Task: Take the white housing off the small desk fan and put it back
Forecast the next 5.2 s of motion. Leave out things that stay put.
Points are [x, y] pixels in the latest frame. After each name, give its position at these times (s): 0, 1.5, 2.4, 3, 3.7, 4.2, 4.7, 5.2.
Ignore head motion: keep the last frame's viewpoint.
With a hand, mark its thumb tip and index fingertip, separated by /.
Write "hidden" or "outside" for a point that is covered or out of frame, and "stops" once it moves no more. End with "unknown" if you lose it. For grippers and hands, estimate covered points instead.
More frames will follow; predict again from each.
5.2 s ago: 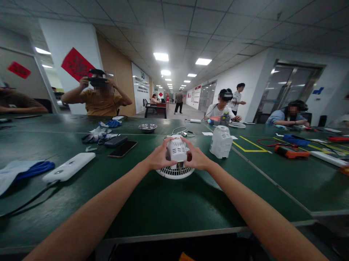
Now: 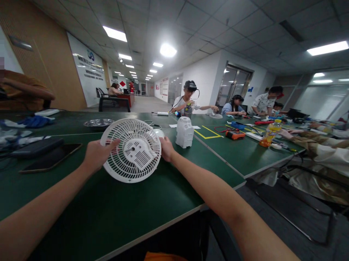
white round fan grille with motor: [131, 150] [122, 148] [122, 148] [123, 148] [123, 148] [125, 144] [130, 159] [132, 160]
small white vented motor housing: [159, 135] hidden hidden [165, 126] [156, 138] stops
large white plastic housing: [184, 133] [163, 132] [187, 129] [185, 132] stops
left hand: [120, 142]/[116, 145] [113, 145]/[110, 148] [113, 145]/[110, 147] [113, 144]/[110, 147] [113, 144]/[111, 147] [97, 135]/[109, 145] [116, 146]/[118, 150] [117, 146]/[114, 156]
right hand: [159, 136]/[163, 133] [162, 135]/[173, 125] [187, 128]/[197, 120] [166, 136]/[175, 125] [150, 140]/[149, 143] [144, 141]/[144, 144] [143, 156]/[147, 144] [160, 145]/[165, 132]

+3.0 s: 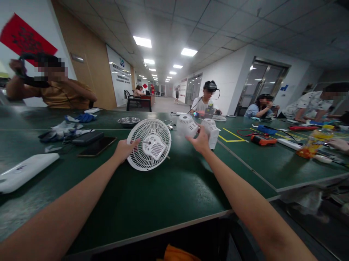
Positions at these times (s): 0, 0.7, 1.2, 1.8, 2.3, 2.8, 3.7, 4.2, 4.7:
white round fan grille with motor: [149, 144] [149, 144] [152, 141] [155, 155] stops
small white vented motor housing: [187, 126] [178, 137] [181, 138] [181, 138] [179, 138] [183, 137] stops
left hand: [141, 141]/[139, 143] [141, 141]/[139, 143] [131, 132]/[138, 141] [143, 142]/[144, 146] [145, 143]/[141, 151] stops
right hand: [188, 136]/[197, 126] [173, 139]/[172, 142] [169, 140]/[168, 142] [167, 153]/[170, 143] [181, 145]/[186, 132] [190, 135]/[191, 134] [192, 136]/[189, 139] [190, 137]/[190, 136] [191, 140]/[190, 137]

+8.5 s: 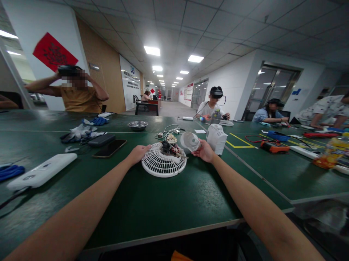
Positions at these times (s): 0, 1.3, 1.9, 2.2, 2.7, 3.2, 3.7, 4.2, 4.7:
small white vented motor housing: [190, 142] [172, 144] [172, 142] [172, 143] [172, 143] [171, 141] [169, 142] stops
left hand: [152, 145]/[149, 154] [163, 151]/[163, 143] [166, 150]/[167, 141] [165, 151]/[166, 140] [165, 150]/[166, 138] [166, 150]/[163, 143] [167, 152]/[162, 144] [166, 154]/[162, 145] [165, 153]/[161, 146]
right hand: [199, 141]/[194, 144] [176, 154]/[180, 135] [176, 151]/[182, 135] [176, 152]/[179, 136] [176, 151]/[179, 135] [176, 150]/[179, 136] [172, 150]/[176, 138] [172, 152]/[175, 140] [170, 154]/[173, 140]

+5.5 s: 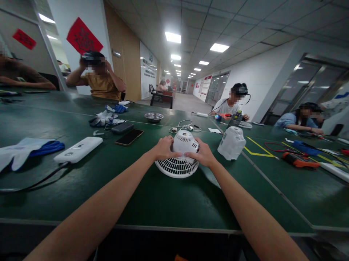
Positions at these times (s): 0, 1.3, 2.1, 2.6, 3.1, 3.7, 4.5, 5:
left hand: [181, 154]/[179, 142] [182, 158]/[182, 130] [182, 158]/[183, 132] [182, 159]/[179, 131] [182, 157]/[177, 132] stops
right hand: [187, 153]/[190, 141] [192, 156]/[191, 134] [188, 158]/[190, 136] unknown

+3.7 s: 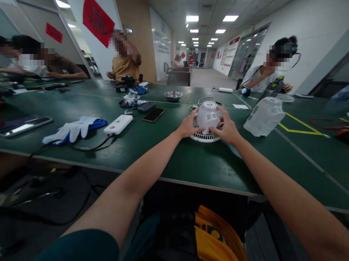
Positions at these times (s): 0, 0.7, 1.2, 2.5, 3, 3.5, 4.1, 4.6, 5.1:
white round fan grille with motor: [206, 133] [206, 133] [206, 133] [207, 119] [202, 120] [200, 121] stops
small white vented motor housing: [208, 116] [208, 116] [208, 116] hidden [233, 120] [234, 121] hidden hidden hidden
large white plastic housing: [264, 117] [264, 117] [264, 117] [264, 117] [264, 117] [264, 117] [248, 108] [244, 110] [267, 110]
left hand: [205, 130]/[199, 107] [205, 129]/[200, 107] [206, 130]/[201, 108] [194, 114]/[192, 117] [191, 116]/[188, 118] stops

